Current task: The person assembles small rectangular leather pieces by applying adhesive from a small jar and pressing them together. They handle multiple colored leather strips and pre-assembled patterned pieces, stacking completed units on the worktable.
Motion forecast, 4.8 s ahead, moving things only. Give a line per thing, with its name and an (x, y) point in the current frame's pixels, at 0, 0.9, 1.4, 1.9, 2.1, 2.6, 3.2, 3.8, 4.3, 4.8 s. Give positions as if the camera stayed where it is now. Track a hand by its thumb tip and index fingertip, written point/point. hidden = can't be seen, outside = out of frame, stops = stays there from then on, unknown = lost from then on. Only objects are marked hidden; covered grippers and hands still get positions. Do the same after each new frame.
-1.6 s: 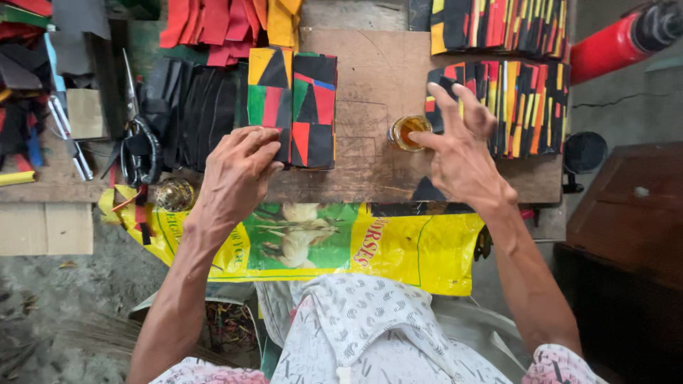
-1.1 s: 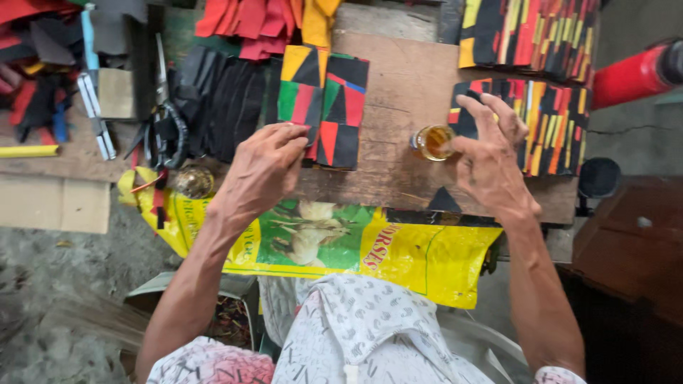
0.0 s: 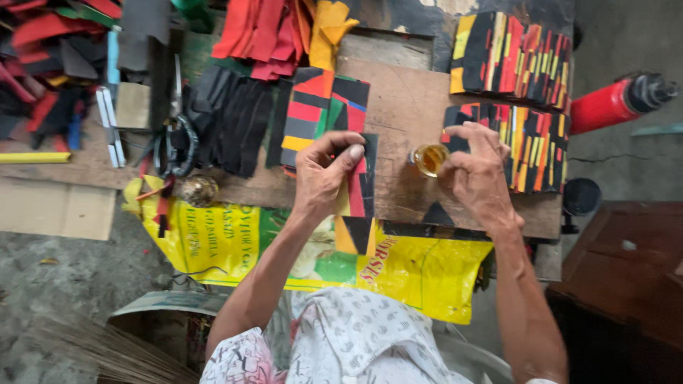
patchwork leather piece with yellow corners and black triangle: (356, 194) (393, 201) (394, 202) (389, 187) (387, 185) (384, 180) (385, 167) (388, 168) (384, 163) (391, 145)
left hand: (360, 146)/(358, 133) (409, 200)/(405, 148) (410, 199)/(407, 148) (404, 180)/(395, 132) (401, 175)/(390, 126) (398, 170)/(383, 121) (390, 173)/(376, 114) (391, 172)/(381, 112) (386, 164)/(374, 109) (403, 181)/(394, 130)
right hand: (458, 170)/(442, 169) (424, 181)/(428, 153) (427, 183)/(431, 152) (418, 202)/(415, 176) (420, 209)/(414, 186) (419, 213)/(412, 191) (427, 189)/(450, 158) (435, 192)/(439, 167) (439, 204)/(433, 195) (423, 202)/(429, 169)

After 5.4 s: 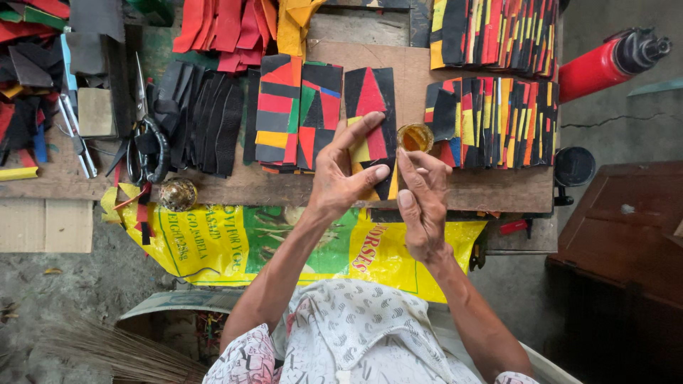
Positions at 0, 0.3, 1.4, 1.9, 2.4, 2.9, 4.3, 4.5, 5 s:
patchwork leather piece with yellow corners and black triangle: (371, 134) (370, 133) (347, 122) (354, 132) (361, 130) (362, 129) (446, 23) (450, 19) (443, 24)
left hand: (390, 171)/(376, 115) (392, 177)/(376, 113) (378, 164)/(346, 101) (381, 179)/(355, 110) (389, 178)/(361, 108) (392, 177)/(362, 107) (452, 25)/outside (454, 25)/outside outside
right hand: (405, 195)/(402, 159) (402, 195)/(400, 158) (420, 168)/(420, 155) (423, 163)/(421, 151) (398, 188)/(395, 154) (392, 188)/(394, 155) (468, 150)/(476, 127) (466, 146)/(473, 123) (446, 162)/(427, 148)

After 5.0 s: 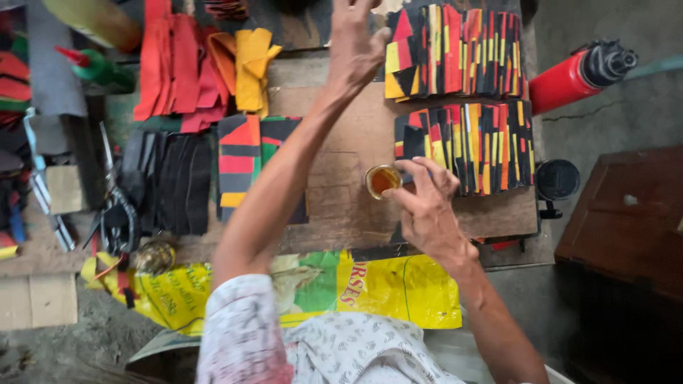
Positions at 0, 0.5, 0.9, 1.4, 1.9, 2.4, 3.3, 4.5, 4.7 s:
red leather strip: hidden hidden hidden hidden (144, 71) (291, 210) (346, 255) (354, 255) (349, 249)
left hand: (385, 30)/outside (179, 203)/(176, 190) (154, 231)/(142, 220) (192, 102)/(179, 96) (167, 106)/(159, 104) (283, 247)/(299, 223) (345, 259)/(348, 217) (351, 260)/(353, 209) (347, 254)/(345, 202)
right hand: (408, 206)/(387, 195) (406, 205)/(387, 199) (398, 203)/(382, 196) (392, 210)/(386, 198) (388, 214)/(384, 204) (389, 214)/(384, 202) (372, 226)/(381, 194) (376, 231)/(376, 199) (366, 247)/(364, 214)

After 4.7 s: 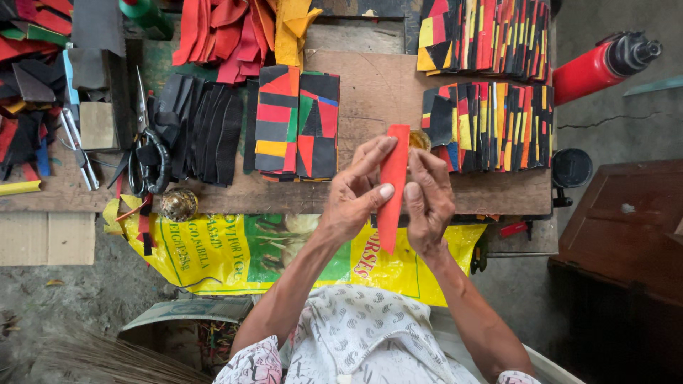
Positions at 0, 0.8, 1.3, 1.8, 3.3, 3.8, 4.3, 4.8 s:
red leather strip: (393, 189) (376, 167) (366, 167) (371, 159) (373, 140) (366, 138) (371, 142) (389, 187)
left hand: (392, 192)/(392, 143) (377, 173)/(365, 131) (368, 183)/(363, 142) (369, 184)/(366, 145) (381, 179)/(366, 124) (376, 173)/(359, 123) (379, 178)/(363, 128) (382, 193)/(387, 155)
right hand: (412, 185)/(412, 153) (430, 185)/(413, 182) (422, 172)/(413, 158) (434, 169)/(416, 162) (398, 199)/(391, 172) (398, 216)/(392, 187) (397, 215)/(393, 182) (411, 184)/(423, 138)

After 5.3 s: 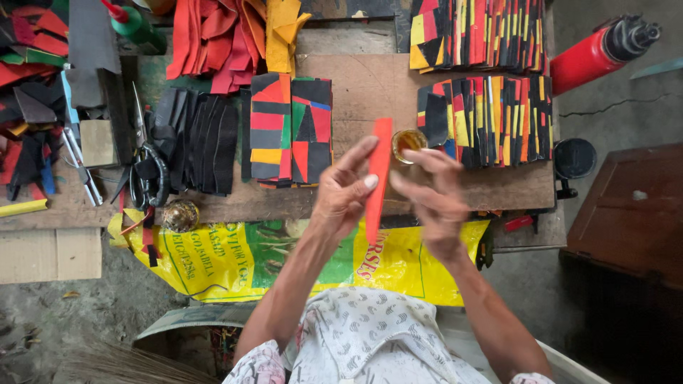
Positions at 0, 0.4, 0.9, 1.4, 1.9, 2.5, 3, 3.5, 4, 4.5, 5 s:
red leather strip: (378, 179) (406, 17) (433, 21) (433, 24) (417, 26) stops
patchwork leather piece with black end and blue sliver: (312, 130) (312, 130) (312, 130) (312, 130) (312, 130) (312, 130) (311, 128) (316, 136) (263, 144) (328, 187) (349, 182)
left hand: (376, 179)/(374, 138) (403, 10)/outside (432, 17)/outside (423, 14)/outside (264, 89)/(257, 71) (303, 191)/(297, 166) (305, 191)/(307, 171) (318, 200)/(320, 181) (231, 145)/(225, 138) (310, 159)/(306, 160) (310, 150)/(312, 158)
right hand: (414, 188)/(402, 173) (433, 175)/(415, 161) (437, 168)/(415, 152) (435, 166)/(416, 156) (426, 160)/(412, 154) (429, 164)/(410, 155) (419, 168)/(413, 157) (420, 167)/(411, 156) (420, 168)/(416, 158) (426, 168)/(407, 145) (433, 156)/(416, 157)

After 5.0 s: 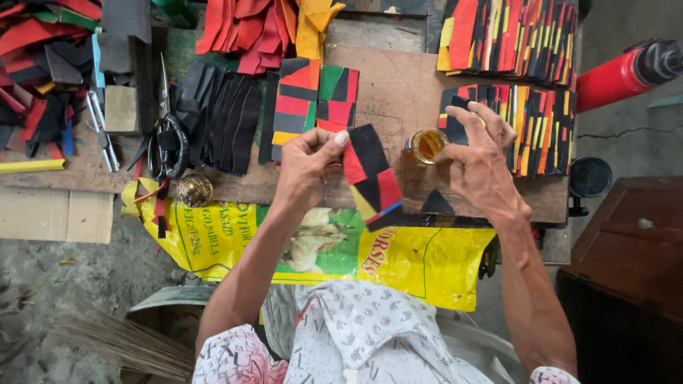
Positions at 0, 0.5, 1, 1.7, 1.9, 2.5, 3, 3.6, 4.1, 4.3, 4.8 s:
patchwork leather piece with black end and blue sliver: (371, 176) (377, 150) (392, 166) (391, 146) (397, 196) (397, 199) (400, 198) (393, 189) (388, 182) (388, 181) (386, 176)
left hand: (341, 137)/(341, 146) (340, 155)/(347, 148) (336, 178)/(341, 159) (395, 177)/(390, 133) (404, 193)/(402, 150) (405, 201)/(406, 157) (408, 199)/(411, 156) (404, 193)/(401, 147) (403, 190)/(395, 139) (404, 188)/(394, 137) (402, 185)/(390, 134)
right hand: (459, 162)/(442, 161) (476, 141)/(466, 123) (431, 165)/(469, 110) (473, 161)/(509, 125) (439, 172)/(453, 140) (430, 178)/(433, 148) (435, 177)/(437, 141) (423, 191)/(423, 165) (420, 199)/(418, 178) (420, 200)/(417, 180) (419, 193)/(417, 155)

